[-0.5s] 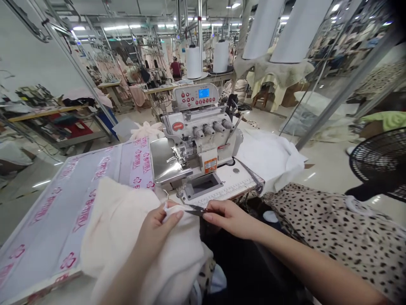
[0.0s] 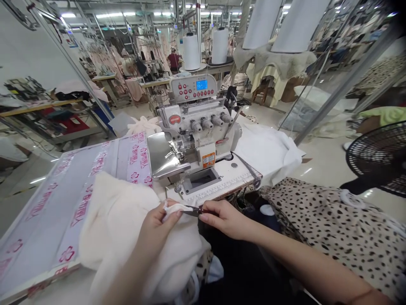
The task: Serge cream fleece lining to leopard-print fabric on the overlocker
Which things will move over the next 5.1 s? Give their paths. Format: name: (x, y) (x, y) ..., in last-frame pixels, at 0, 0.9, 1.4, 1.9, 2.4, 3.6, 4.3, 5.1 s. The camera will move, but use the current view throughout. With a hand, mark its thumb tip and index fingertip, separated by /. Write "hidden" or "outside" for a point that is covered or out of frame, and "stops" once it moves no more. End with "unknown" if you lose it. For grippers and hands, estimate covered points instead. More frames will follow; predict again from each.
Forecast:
dark red thread snips: (196, 212) (201, 252) (201, 262) (198, 264) (202, 257) (199, 260) (201, 263) (207, 258)
cream fleece and leopard-print garment piece: (140, 233) (132, 242) (132, 240) (133, 243) (134, 241) (135, 242) stops
left hand: (181, 210)/(181, 212) (190, 256)/(191, 260) (194, 266)/(195, 272) (200, 272)/(201, 278) (193, 264)/(194, 265) (196, 269)/(198, 272) (196, 270)/(198, 276) (200, 262)/(202, 269)
right hand: (201, 217)/(207, 222) (204, 264)/(209, 263) (209, 271)/(219, 276) (208, 271)/(223, 276) (211, 268)/(222, 270) (209, 265)/(222, 270) (209, 265)/(223, 271) (207, 268)/(216, 269)

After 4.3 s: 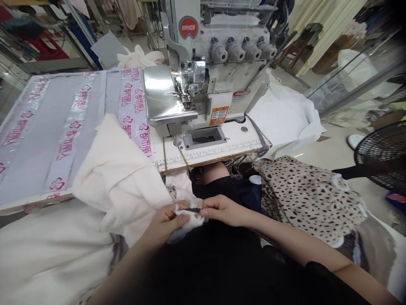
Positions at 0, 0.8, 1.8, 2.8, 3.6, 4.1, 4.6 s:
dark red thread snips: (197, 211) (203, 206) (203, 208) (260, 129) (280, 116) stops
cream fleece and leopard-print garment piece: (126, 184) (126, 186) (126, 185) (129, 188) (132, 195) (134, 198) (139, 200)
left hand: (187, 214)/(187, 218) (192, 209)/(193, 214) (185, 205)/(188, 211) (180, 203)/(180, 207) (176, 172)/(168, 161) (174, 180)/(174, 178) (164, 198)/(163, 196)
right hand: (201, 213)/(212, 218) (199, 214)/(206, 215) (204, 215)/(214, 219) (266, 129)/(263, 139) (187, 163)/(191, 172) (186, 179)/(185, 180) (200, 168)/(203, 173)

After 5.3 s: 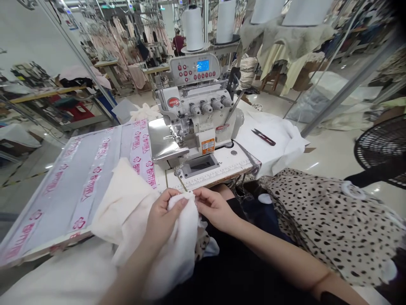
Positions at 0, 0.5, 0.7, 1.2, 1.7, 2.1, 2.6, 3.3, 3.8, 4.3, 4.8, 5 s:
cream fleece and leopard-print garment piece: (147, 227) (151, 232) (152, 234) (110, 246) (156, 203) (161, 197) (161, 198) (167, 191) (171, 190) (167, 185) (163, 185) (159, 187)
left hand: (186, 199)/(180, 200) (170, 182)/(171, 185) (151, 175)/(153, 173) (66, 147)/(63, 141) (174, 147)/(177, 148) (177, 146)/(178, 146) (171, 141)/(171, 139) (175, 148)/(178, 147) (176, 146)/(178, 146) (169, 136)/(168, 139) (159, 121)/(163, 120) (154, 124)/(145, 115)
right hand: (192, 204)/(191, 201) (188, 205)/(183, 204) (182, 214)/(173, 215) (153, 248)/(174, 244) (193, 179)/(191, 175) (183, 148)/(186, 149) (186, 141)/(186, 143) (184, 189)/(199, 189) (193, 183)/(210, 185) (189, 179)/(201, 182) (187, 155)/(195, 162) (187, 161)/(189, 163)

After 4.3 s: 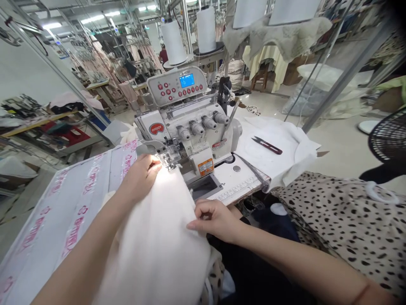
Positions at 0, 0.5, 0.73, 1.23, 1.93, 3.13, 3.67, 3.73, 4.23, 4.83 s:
cream fleece and leopard-print garment piece: (160, 237) (156, 234) (151, 238) (139, 242) (143, 260) (144, 292) (150, 290) (150, 293) outside outside
left hand: (159, 166)/(158, 168) (146, 148)/(151, 146) (140, 153)/(130, 143) (90, 202)/(81, 190) (38, 280)/(64, 262) outside outside outside outside outside
right hand: (187, 225)/(202, 224) (181, 193)/(192, 196) (181, 201)/(185, 198) outside outside outside outside outside outside outside

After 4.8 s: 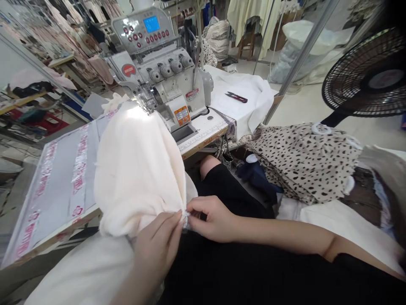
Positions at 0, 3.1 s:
cream fleece and leopard-print garment piece: (141, 174) (118, 143)
right hand: (189, 219)/(184, 222) (186, 158)/(186, 161)

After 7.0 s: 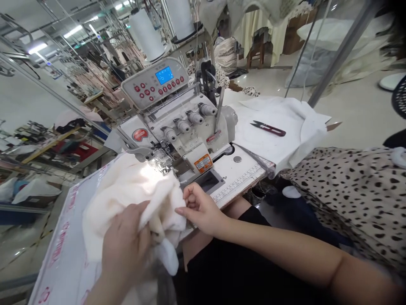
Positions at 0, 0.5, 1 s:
left hand: (145, 218)/(153, 210) (161, 209)/(165, 198) (164, 194)/(166, 190)

